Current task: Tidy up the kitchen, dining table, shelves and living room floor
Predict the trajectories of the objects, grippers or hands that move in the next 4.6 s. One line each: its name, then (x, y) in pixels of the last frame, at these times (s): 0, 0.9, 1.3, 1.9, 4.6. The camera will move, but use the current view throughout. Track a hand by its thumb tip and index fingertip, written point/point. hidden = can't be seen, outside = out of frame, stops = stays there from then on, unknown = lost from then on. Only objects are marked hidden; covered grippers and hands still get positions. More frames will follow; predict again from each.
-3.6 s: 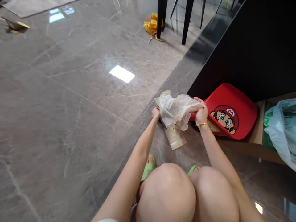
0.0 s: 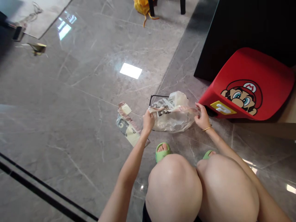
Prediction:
translucent white plastic bag: (173, 113) (177, 119) (175, 117) (173, 109) hidden
left hand: (152, 112)/(156, 110) (153, 114)/(157, 112) (152, 112)/(156, 114) (153, 112)/(157, 111) (227, 94)/(242, 82)
right hand: (195, 115)/(194, 103) (193, 102)/(194, 103) unknown

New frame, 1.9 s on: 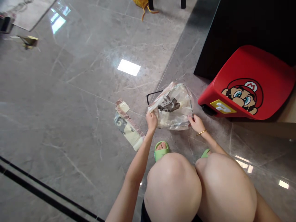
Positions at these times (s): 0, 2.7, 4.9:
translucent white plastic bag: (172, 108) hidden (285, 88)
black bin liner frame: (169, 109) hidden (285, 88)
left hand: (152, 110)/(156, 110) (228, 93)/(243, 81) unknown

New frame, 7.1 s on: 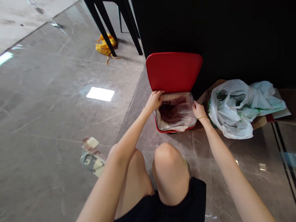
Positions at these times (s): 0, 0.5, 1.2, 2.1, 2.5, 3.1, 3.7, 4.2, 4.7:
left hand: (162, 97)/(164, 92) (182, 125)/(180, 123) (158, 104)/(158, 97) (157, 100)/(159, 97) (168, 109)/(166, 100) unknown
right hand: (193, 104)/(190, 104) (192, 100)/(190, 102) (193, 104)/(191, 105) (192, 106)/(190, 98) (191, 106)/(190, 100) (183, 120)/(183, 118) (182, 122)/(181, 118) (187, 91)/(186, 79) (189, 77)/(187, 60)

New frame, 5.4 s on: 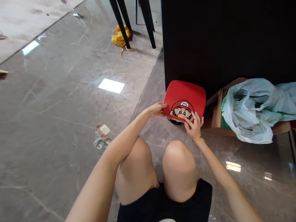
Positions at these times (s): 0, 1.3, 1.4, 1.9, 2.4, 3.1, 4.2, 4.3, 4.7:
folded printed plastic bag: (102, 136) (110, 117) (104, 107) hidden hidden hidden hidden hidden hidden
left hand: (170, 104)/(171, 108) (105, 119)/(109, 120) (94, 113)/(103, 115) unknown

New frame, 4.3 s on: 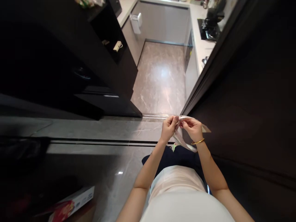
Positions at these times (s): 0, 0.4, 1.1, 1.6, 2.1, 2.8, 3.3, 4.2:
folded printed plastic bag: (185, 133) (157, 82) (150, 39) (151, 12) (142, 1) outside outside outside
left hand: (179, 117)/(177, 126) (156, 72)/(157, 80) (150, 36)/(151, 38) (150, 12)/(151, 15) outside/(143, 1) outside outside outside
right hand: (181, 122)/(180, 123) (156, 77)/(157, 81) (150, 36)/(151, 39) (150, 10)/(151, 14) (143, 1)/(143, 3) outside unknown

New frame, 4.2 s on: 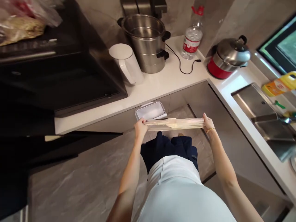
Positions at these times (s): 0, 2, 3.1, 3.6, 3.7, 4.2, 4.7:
folded printed plastic bag: (174, 124) (181, 116) (134, 112) (141, 112) (142, 112) (144, 113) (144, 114)
left hand: (146, 126)/(146, 125) (171, 129)/(174, 129) (123, 121)/(122, 118) unknown
right hand: (202, 112)/(205, 119) (193, 112)/(193, 116) (144, 103)/(141, 104) (156, 104)/(154, 104) (158, 103)/(157, 103) (159, 105)/(156, 102) (162, 104)/(161, 105)

